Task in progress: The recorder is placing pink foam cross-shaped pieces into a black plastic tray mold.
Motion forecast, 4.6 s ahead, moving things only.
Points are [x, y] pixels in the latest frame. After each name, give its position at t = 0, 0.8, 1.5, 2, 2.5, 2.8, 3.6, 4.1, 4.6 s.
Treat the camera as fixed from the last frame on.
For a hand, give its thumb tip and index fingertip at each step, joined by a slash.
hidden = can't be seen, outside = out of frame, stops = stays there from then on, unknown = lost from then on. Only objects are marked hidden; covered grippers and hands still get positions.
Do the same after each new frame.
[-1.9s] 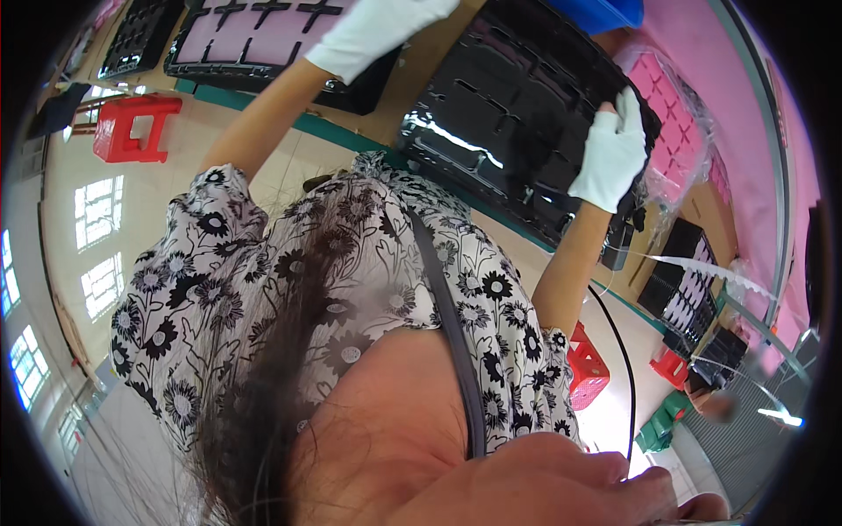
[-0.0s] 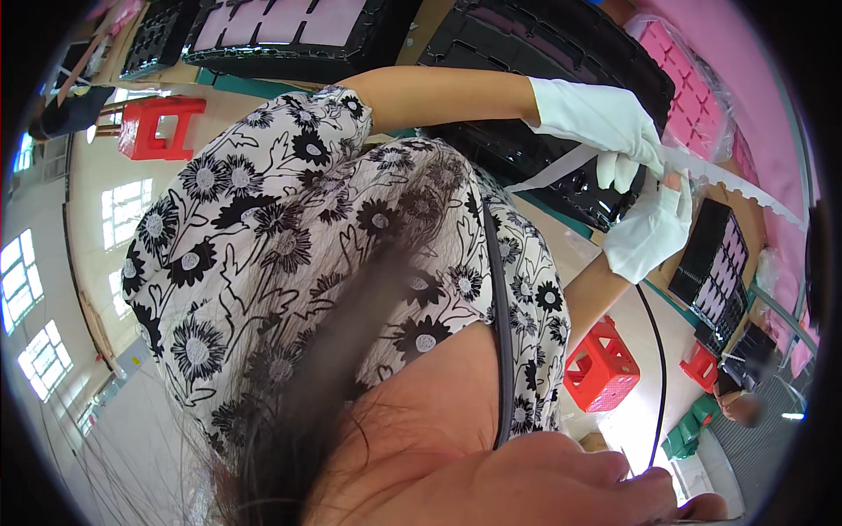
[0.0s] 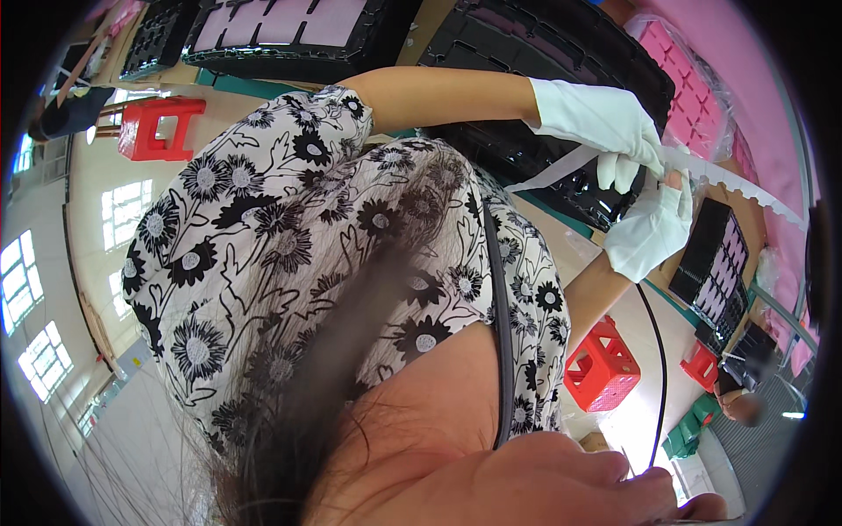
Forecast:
long white tape backing strip: [664, 154] [647, 104] [640, 112] [654, 120] [689, 128] [690, 139] [737, 144] [751, 180] [747, 176]
small white tape tab: hidden [633, 162] [597, 167] [696, 257] stops
small white tape tab: hidden hidden hidden hidden hidden hidden [730, 176] [735, 201] [700, 137]
left hand: [657, 165]/[654, 173] [632, 109]/[638, 121] [631, 112]/[635, 127] [637, 124]/[644, 135] [681, 134]/[672, 144] [674, 134]/[669, 146] [727, 143]/[725, 152] [736, 168]/[737, 175] [739, 174]/[734, 180]
right hand: [676, 174]/[677, 168] [650, 182]/[651, 171] [607, 182]/[604, 185] [635, 184]/[641, 181] [718, 150]/[716, 138] [716, 159]/[712, 144] [709, 178]/[706, 179] [711, 190]/[707, 190] [727, 204]/[730, 204]

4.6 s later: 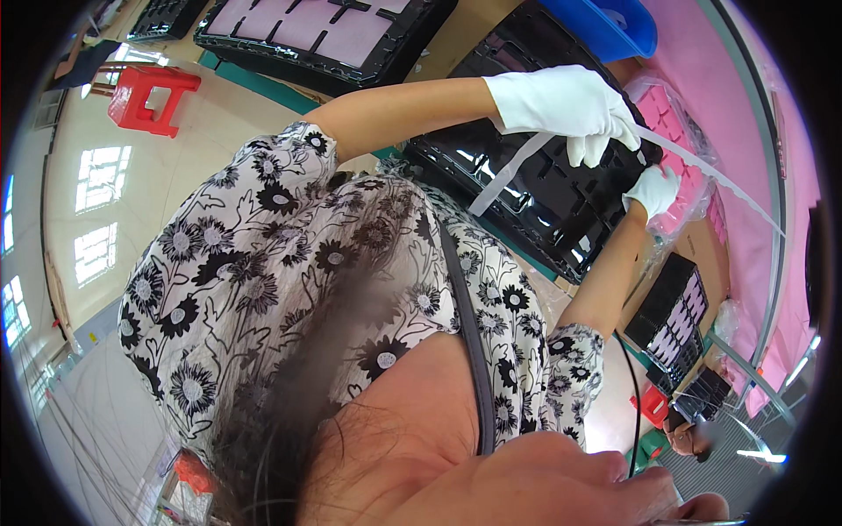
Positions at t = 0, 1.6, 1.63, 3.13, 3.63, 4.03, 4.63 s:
long white tape backing strip: [645, 133] [588, 136] [580, 128] [611, 204] [622, 151] [611, 144] [546, 110]
small white tape tab: hidden [539, 161] [528, 158] [399, 52] stops
left hand: [624, 136]/[627, 143] [528, 143]/[533, 151] [523, 142]/[529, 150] [577, 210]/[580, 216] [584, 165]/[587, 173] [568, 155]/[571, 162] [477, 137]/[491, 133]
right hand: [659, 165]/[664, 164] [593, 162]/[596, 159] [588, 161]/[590, 159] [626, 153]/[623, 134] [673, 191]/[673, 168] [658, 181]/[658, 168] [573, 212]/[581, 188]

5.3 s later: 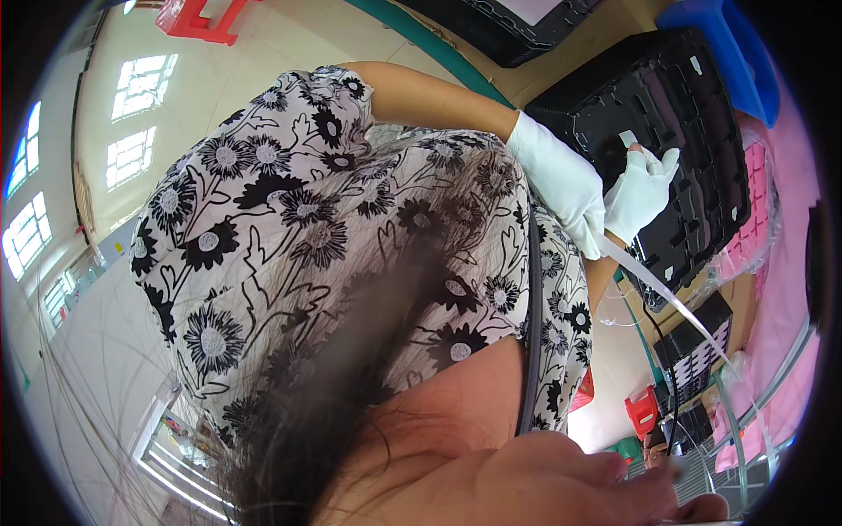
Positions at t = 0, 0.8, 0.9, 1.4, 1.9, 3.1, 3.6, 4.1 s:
long white tape backing strip: [625, 260] [633, 258] [633, 258] [633, 258] [633, 258] [633, 258] [764, 271] [769, 269]
small white tape tab: [628, 138] [616, 140] [615, 138] [596, 134] [641, 164] hidden hidden hidden
left hand: [584, 253]/[592, 247] [641, 124]/[654, 94] [636, 125]/[657, 94] [608, 122]/[630, 84] [680, 104]/[691, 75] unknown
right hand: [638, 146]/[635, 141] [627, 147]/[625, 145] [624, 145]/[624, 144] [604, 142]/[610, 139] [660, 170]/[657, 167] [751, 65]/[744, 54] [755, 82]/[751, 71] [782, 273]/[780, 249]

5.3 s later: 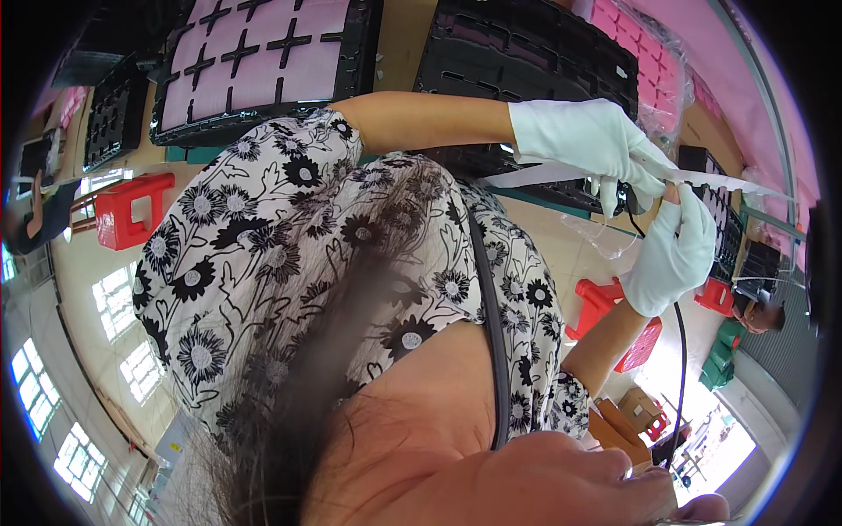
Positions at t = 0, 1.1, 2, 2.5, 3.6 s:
left hand: [659, 193]/[668, 181] [624, 178]/[667, 190] [610, 171]/[665, 182] [627, 175]/[657, 181] [644, 195]/[657, 185]
right hand: [674, 188]/[683, 184] [661, 194]/[670, 182] [664, 189]/[674, 182] [662, 184]/[667, 172] [678, 200]/[677, 193]

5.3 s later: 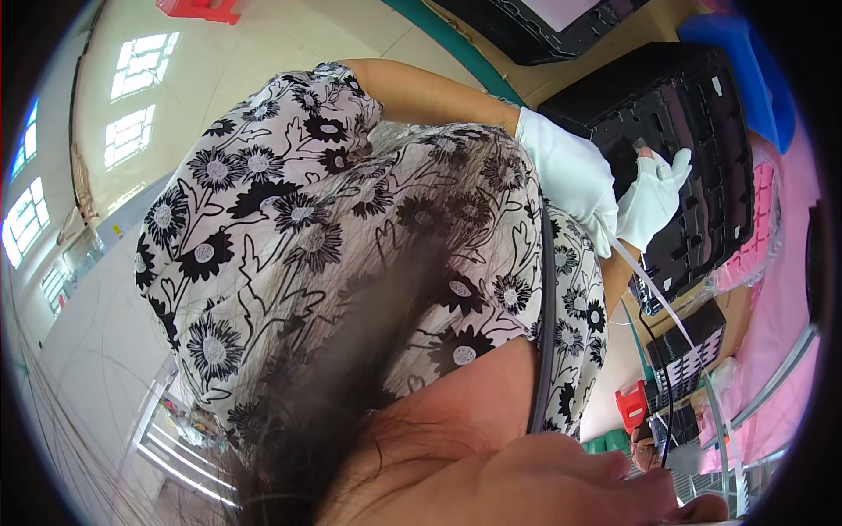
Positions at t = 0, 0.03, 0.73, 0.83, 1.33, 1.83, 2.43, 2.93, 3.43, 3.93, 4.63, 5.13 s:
long white tape backing strip: [638, 270] [638, 269] [640, 248] [640, 248] [641, 255] [649, 267] [688, 316] [690, 358] [701, 385] stops
glossy black plastic tray: [671, 171] [671, 171] [671, 171] [671, 171] [671, 171] [671, 171] [671, 171] [671, 171] [671, 171] [671, 171] [671, 171] [688, 247]
small white tape tab: [717, 85] [717, 85] [717, 85] [717, 85] [717, 85] [717, 85] [717, 85] [717, 85] [783, 231] [788, 242] [808, 238] hidden
small translucent tape tab: [639, 145] [639, 144] [625, 138] [623, 135] [685, 170] [737, 210] stops
left hand: [585, 230]/[605, 242] [584, 228]/[605, 240] [585, 200]/[589, 202] [583, 194]/[587, 196] [573, 192]/[578, 193] [575, 198]/[579, 192] [585, 233]/[594, 221] [627, 222]/[621, 206] [713, 175]/[690, 155] [709, 172]/[696, 158] [718, 165]/[706, 158] [741, 155]/[740, 156]
right hand: [644, 150]/[642, 146] [645, 151]/[643, 146] [633, 144]/[635, 143] [630, 143]/[632, 143] [627, 147]/[656, 152] [656, 167]/[666, 159] [757, 132]/[758, 126] [764, 213]/[765, 198] [774, 236]/[773, 229] [777, 243]/[778, 240] [801, 242]/[798, 234] unknown

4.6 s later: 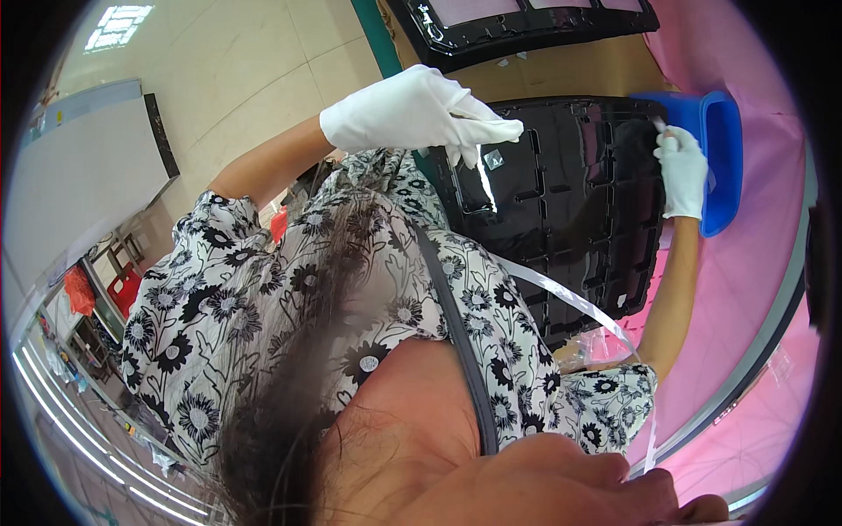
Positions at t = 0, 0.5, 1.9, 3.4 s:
glossy black plastic tray: [553, 210] [595, 213] [537, 171] [547, 164]
small white tape tab: [621, 300] [621, 300] [634, 228] [696, 185]
left hand: [502, 138]/[499, 137] [526, 113]/[535, 112] [471, 17]/[475, 10] [495, 24]/[494, 18]
right hand: [668, 133]/[664, 127] [729, 193]/[730, 182] [637, 226]/[636, 225] [712, 175]/[713, 165]

